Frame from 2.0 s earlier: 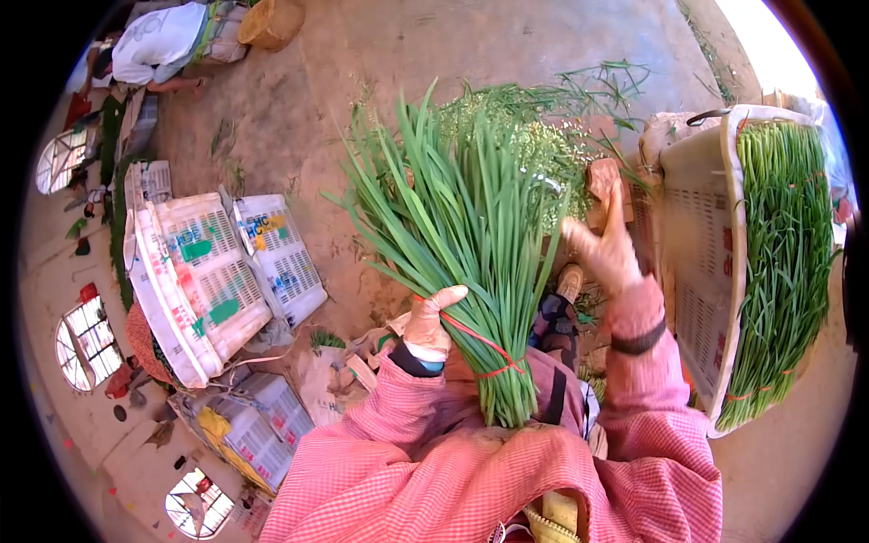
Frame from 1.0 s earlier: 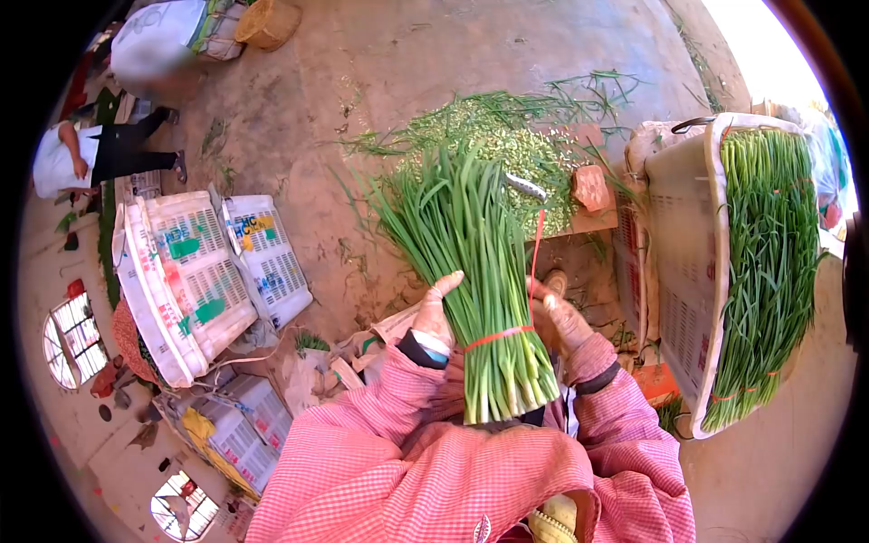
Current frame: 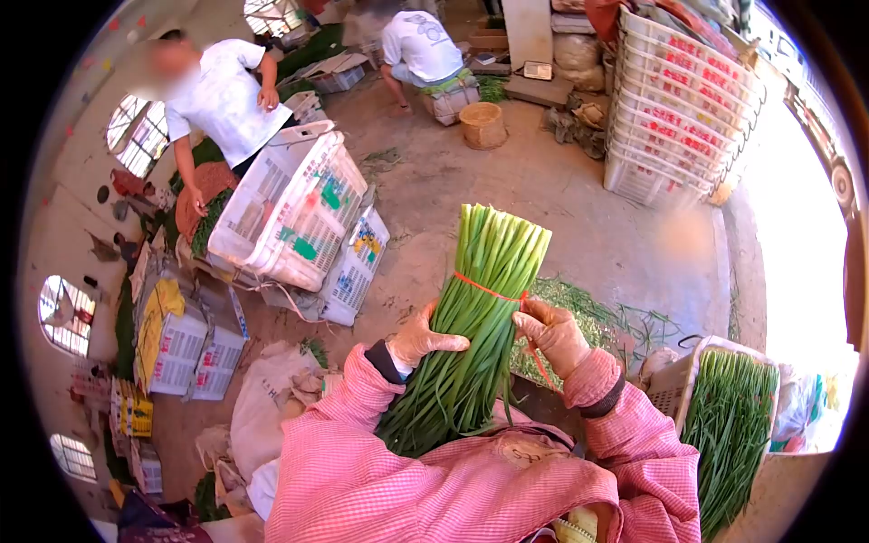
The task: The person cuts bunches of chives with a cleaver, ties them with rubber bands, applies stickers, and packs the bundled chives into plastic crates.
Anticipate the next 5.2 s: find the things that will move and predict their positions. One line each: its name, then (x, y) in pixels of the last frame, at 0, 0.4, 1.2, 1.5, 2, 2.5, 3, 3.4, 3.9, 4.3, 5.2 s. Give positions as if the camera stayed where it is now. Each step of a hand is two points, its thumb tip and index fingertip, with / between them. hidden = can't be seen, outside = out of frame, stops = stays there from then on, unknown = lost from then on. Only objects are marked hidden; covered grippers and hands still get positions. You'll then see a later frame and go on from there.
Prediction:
chive bundle tied with red string: (472, 326) (444, 335) (414, 291) (432, 251) (523, 252) (659, 361) (616, 430) (583, 375) (658, 386) (734, 368) (730, 514)
left hand: (466, 346)/(474, 306) (452, 352)/(456, 310) (472, 297)/(425, 276) (478, 270)/(469, 246) (528, 262)/(543, 223) (617, 373)/(651, 346) (576, 443)/(595, 420) (546, 388)/(569, 368) (592, 365)/(683, 302) (708, 358)/(744, 330) (718, 504)/(733, 513)
right hand: (513, 321)/(514, 304) (526, 321)/(525, 324) (399, 271)/(411, 298) (411, 265)/(420, 278) (547, 281)/(586, 241) (673, 357)/(683, 353) (664, 428)/(673, 418) (631, 393)/(640, 374) (651, 382)/(671, 371) (683, 483)/(713, 473) (695, 529)/(697, 537)

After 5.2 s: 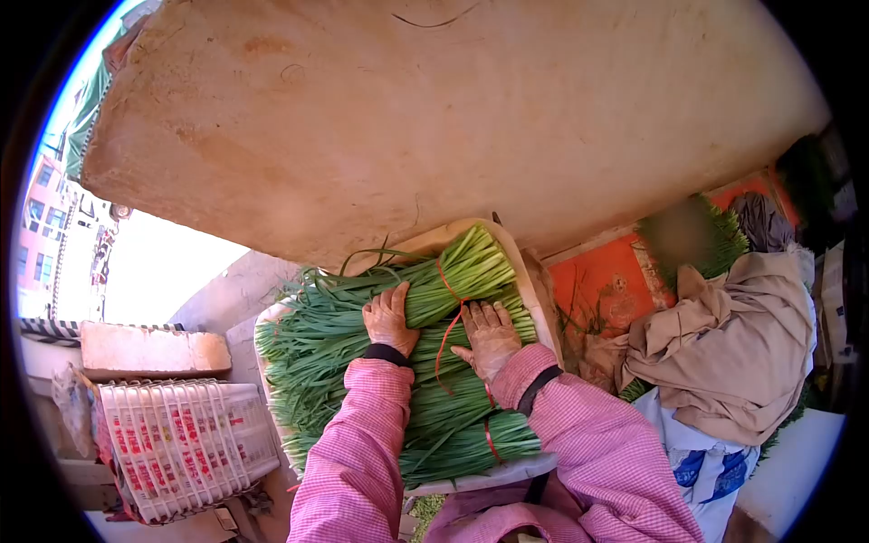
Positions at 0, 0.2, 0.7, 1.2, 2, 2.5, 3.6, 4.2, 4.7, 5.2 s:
chive bundle tied with red string: (405, 295) (400, 296) (403, 293) (405, 291) (383, 308) (354, 312) (325, 342) (418, 276) (419, 284) (447, 315)
left hand: (410, 322)/(404, 280) (408, 330)/(399, 278) (392, 290)/(388, 274) (392, 280)/(389, 268) (470, 439)/(435, 411) unknown
right hand: (456, 348)/(468, 307) (438, 340)/(441, 305) (449, 272)/(465, 268) (450, 256)/(466, 262) (397, 289)/(404, 254) (364, 320)/(362, 277) (334, 492)/(301, 455) (441, 284)/(468, 279) (443, 286)/(460, 286) (607, 480)/(609, 473)

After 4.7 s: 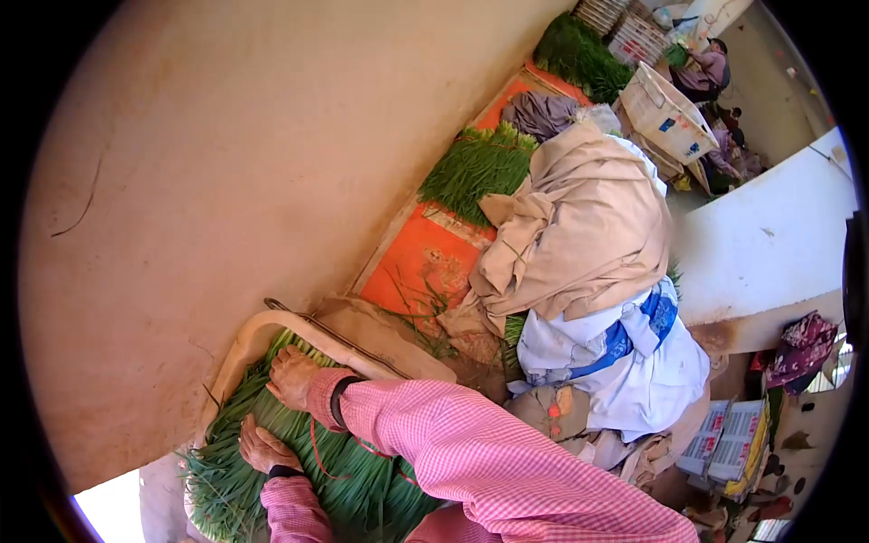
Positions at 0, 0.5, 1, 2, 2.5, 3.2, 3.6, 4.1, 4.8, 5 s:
chive bundle tied with red string: (253, 405) (279, 427) (279, 427) hidden hidden hidden hidden hidden hidden hidden
chive bundle tied with red string: (478, 168) (478, 168) (478, 168) (478, 168) (483, 178) (491, 197) (493, 250) (540, 288) (607, 326) (613, 335)
left hand: (260, 427)/(249, 415) (297, 448)/(266, 435) (413, 402)/(378, 392) (425, 76)/(429, 54) unknown
right hand: (272, 389)/(286, 378) (547, 418)/(544, 411) (604, 385)/(597, 387) (524, 149)/(528, 154) unknown

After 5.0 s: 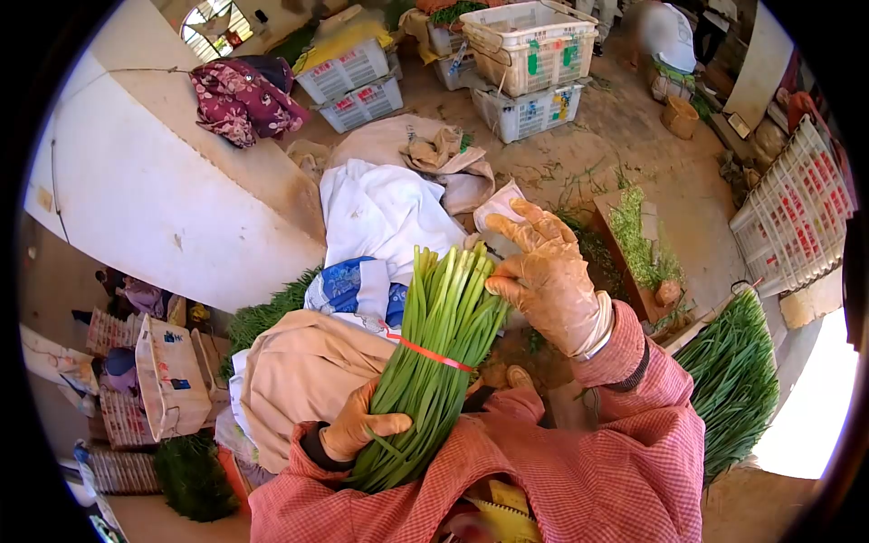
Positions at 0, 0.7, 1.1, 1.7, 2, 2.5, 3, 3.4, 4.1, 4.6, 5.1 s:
chive bundle tied with red string: (429, 369) (540, 274) (533, 290) (395, 335) (389, 333) (393, 312) (415, 285) (446, 310) (501, 259) (549, 235) (558, 211)
left hand: (407, 419)/(419, 381) (443, 399)/(419, 358) (437, 351)/(481, 338) (355, 370)/(351, 354) (348, 378)/(342, 357) (369, 364)/(358, 349) (382, 327)/(368, 311) (393, 329)/(419, 316) (535, 230)/(525, 218) (585, 204)/(579, 193) (580, 176)/(585, 177)
right hand: (499, 277)/(510, 259) (551, 260)/(544, 224) (512, 311)/(513, 275) (352, 356)/(364, 324) (320, 361)/(302, 315) (333, 343)/(324, 332) (445, 340)/(438, 288) (436, 365)/(426, 353) (614, 223)/(611, 217) (671, 172)/(666, 154) (660, 165)/(658, 148)

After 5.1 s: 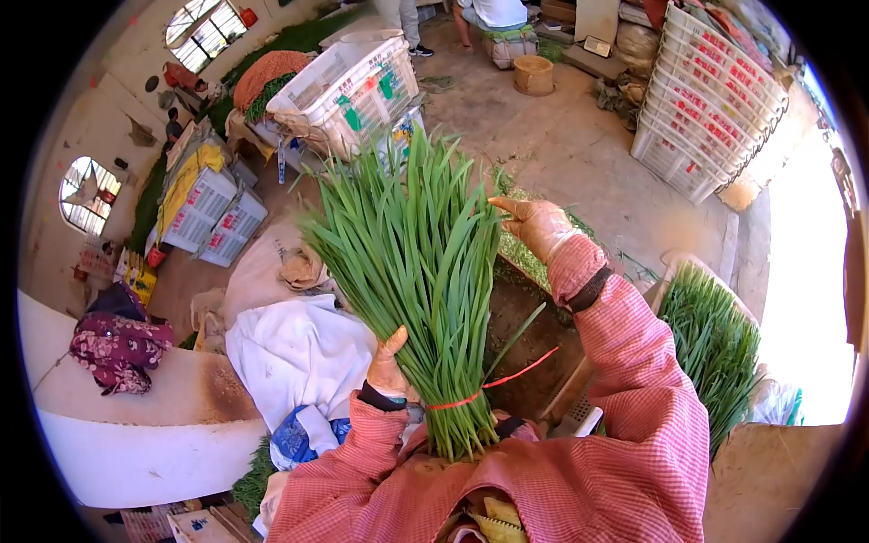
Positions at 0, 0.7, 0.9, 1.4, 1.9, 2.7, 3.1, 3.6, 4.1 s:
chive bundle tied with red string: (432, 299) (430, 295) (427, 294) (415, 290) (414, 292) (411, 277) (438, 253) (473, 230) (469, 241)
left hand: (405, 330)/(417, 309) (396, 321)/(417, 306) (396, 321)/(416, 304) (387, 309)/(402, 297) (405, 288)/(405, 275) (398, 278)/(405, 265) (427, 252)/(433, 245) (460, 228)/(456, 225) (456, 232)/(454, 226)
right hand: (507, 227)/(497, 203) (462, 219)/(458, 207) (456, 227)/(456, 213) (531, 249)/(543, 209) (434, 299)/(427, 282) (429, 286)/(426, 270) (459, 268)/(458, 263) (463, 277)/(459, 249) (515, 315)/(498, 297)

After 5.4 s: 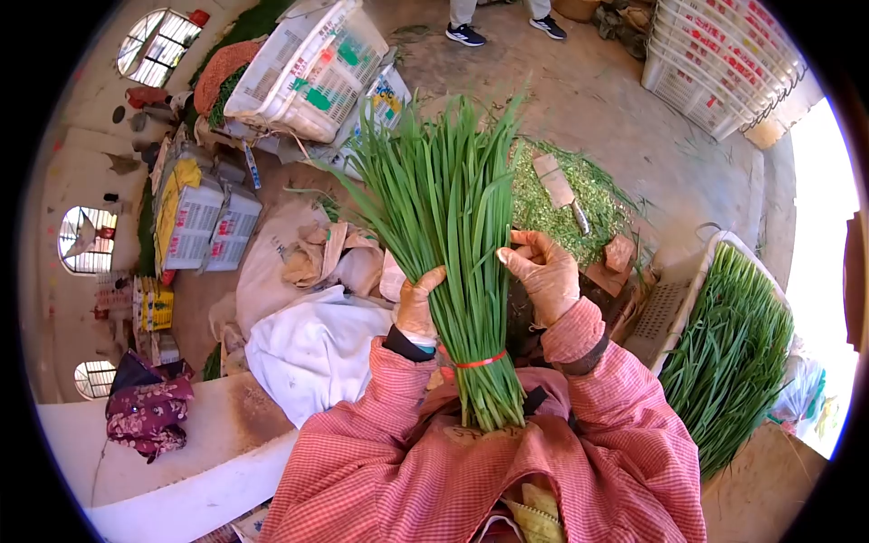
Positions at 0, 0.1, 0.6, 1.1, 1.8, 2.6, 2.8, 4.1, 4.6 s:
chive bundle tied with red string: (462, 271) (464, 269) (449, 274) (452, 279) (447, 271) (442, 210) (428, 200) (511, 181) (513, 166)
left hand: (444, 271)/(453, 257) (442, 271)/(449, 255) (432, 283)/(431, 257) (413, 283)/(419, 263) (460, 285)/(447, 260) (347, 232)/(401, 227) (357, 350)/(367, 301) (504, 175)/(524, 171) (500, 151)/(520, 159)
right hand: (508, 252)/(514, 240) (513, 252)/(513, 247) (508, 328)/(529, 281) (482, 292)/(476, 274) (412, 194)/(371, 187) (416, 263)/(424, 171) (405, 246)/(430, 156) (613, 71)/(607, 74) (560, 85)/(558, 77)

